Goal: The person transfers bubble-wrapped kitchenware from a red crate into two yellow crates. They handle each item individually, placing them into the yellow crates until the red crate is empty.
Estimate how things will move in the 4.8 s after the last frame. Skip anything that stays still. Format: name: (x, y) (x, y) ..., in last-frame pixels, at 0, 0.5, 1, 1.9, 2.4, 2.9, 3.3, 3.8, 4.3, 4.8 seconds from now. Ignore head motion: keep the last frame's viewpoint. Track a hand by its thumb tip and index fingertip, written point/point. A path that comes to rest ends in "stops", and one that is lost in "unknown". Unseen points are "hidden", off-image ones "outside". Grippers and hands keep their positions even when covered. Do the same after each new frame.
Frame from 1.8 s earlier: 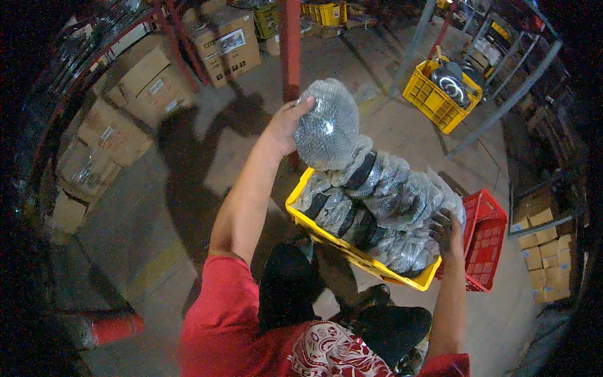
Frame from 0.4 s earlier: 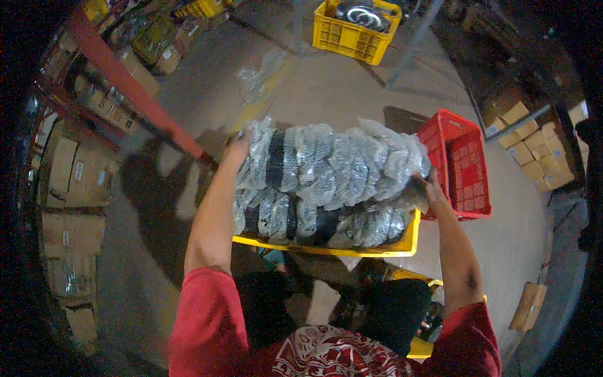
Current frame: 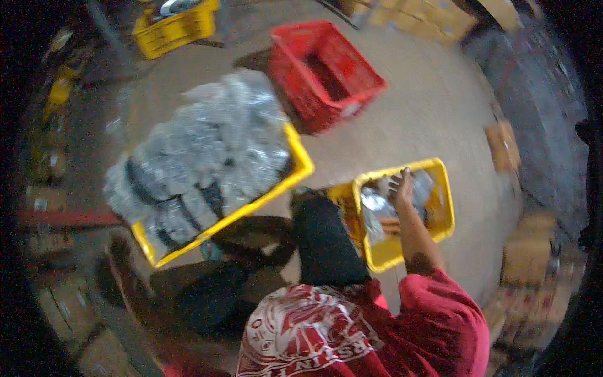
bubble-wrapped saucepan: (420, 186) (420, 186) (420, 186) (420, 186) (420, 186) (420, 186) (417, 190) (446, 171) (254, 67) (270, 119)
left hand: (103, 213)/(110, 210) (119, 277)/(122, 273) (151, 282)/(144, 278) (151, 279)/(134, 273) (153, 293)/(144, 290) (158, 268)/(144, 265) (157, 285)/(148, 279) (236, 215)/(224, 191) (233, 42)/(221, 31) (235, 91)/(248, 87)
right hand: (405, 171)/(400, 172) (372, 227)/(374, 230) (379, 230)/(389, 234) (385, 229)/(385, 236) (391, 222)/(388, 222) (394, 220)/(390, 225) (395, 183)/(385, 186) (414, 189)/(413, 182) (305, 150)/(289, 128) (290, 147)/(284, 142)

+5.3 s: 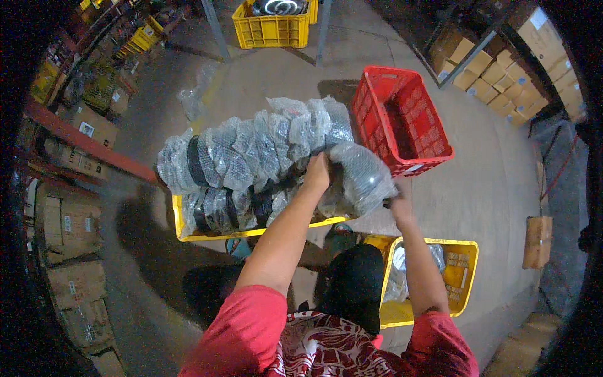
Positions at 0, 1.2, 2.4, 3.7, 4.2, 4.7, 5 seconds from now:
bubble-wrapped saucepan: (361, 177) (350, 176) (363, 197) stops
bubble-wrapped steel saucepan with wooden handle: hidden (448, 255) (425, 266) (489, 226) (355, 136) (259, 124) (257, 123)
left hand: (325, 157)/(327, 155) (306, 186)/(301, 174) (269, 273)/(261, 265) (408, 249)/(407, 217) (359, 218)/(356, 199) (297, 154)/(316, 159) (306, 156)/(308, 150)
right hand: (384, 189)/(384, 183) (341, 204)/(370, 166) (412, 262)/(417, 252) (483, 285)/(493, 278) (407, 171)/(398, 157) (333, 187)/(332, 162) (309, 221)/(319, 183)

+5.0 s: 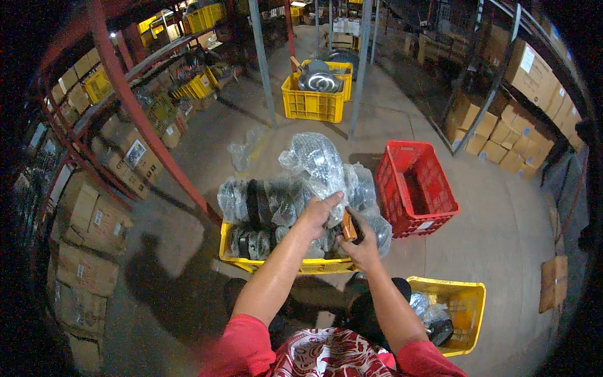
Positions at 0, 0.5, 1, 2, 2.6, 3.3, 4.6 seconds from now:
bubble-wrapped steel saucepan with wooden handle: (317, 167) (338, 164) (355, 229) (356, 235) stops
black saucepan with wooden handle: (439, 331) (439, 331) (439, 331) (439, 331) (439, 331) (444, 328) (320, 215)
left hand: (342, 192)/(342, 191) (352, 211)/(347, 195) (353, 246)/(349, 237) (346, 229)/(349, 236) (290, 266)/(286, 256) (301, 275)/(295, 263) (309, 203)/(316, 201)
right hand: (340, 238)/(348, 213) (334, 196)/(362, 133) (345, 242)/(346, 211) (371, 220)/(377, 217) (418, 335)/(420, 341) (423, 323)/(418, 325) (353, 242)/(354, 216)

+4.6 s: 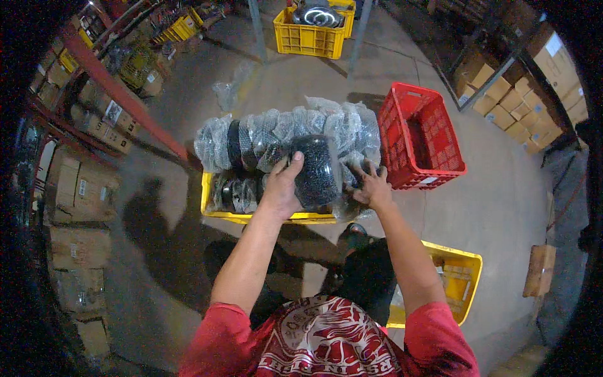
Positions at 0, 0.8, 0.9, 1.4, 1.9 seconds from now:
black saucepan with wooden handle: (315, 172) (330, 190) (333, 189) (327, 186) (327, 186)
left hand: (300, 151)/(310, 149) (330, 185)/(330, 183) (335, 182)/(331, 179) (271, 183)/(272, 186) (275, 240)/(275, 225)
right hand: (352, 195)/(353, 165) (348, 183)/(349, 165) (346, 182)/(349, 166) (440, 219)/(438, 219) (389, 299)/(397, 285)

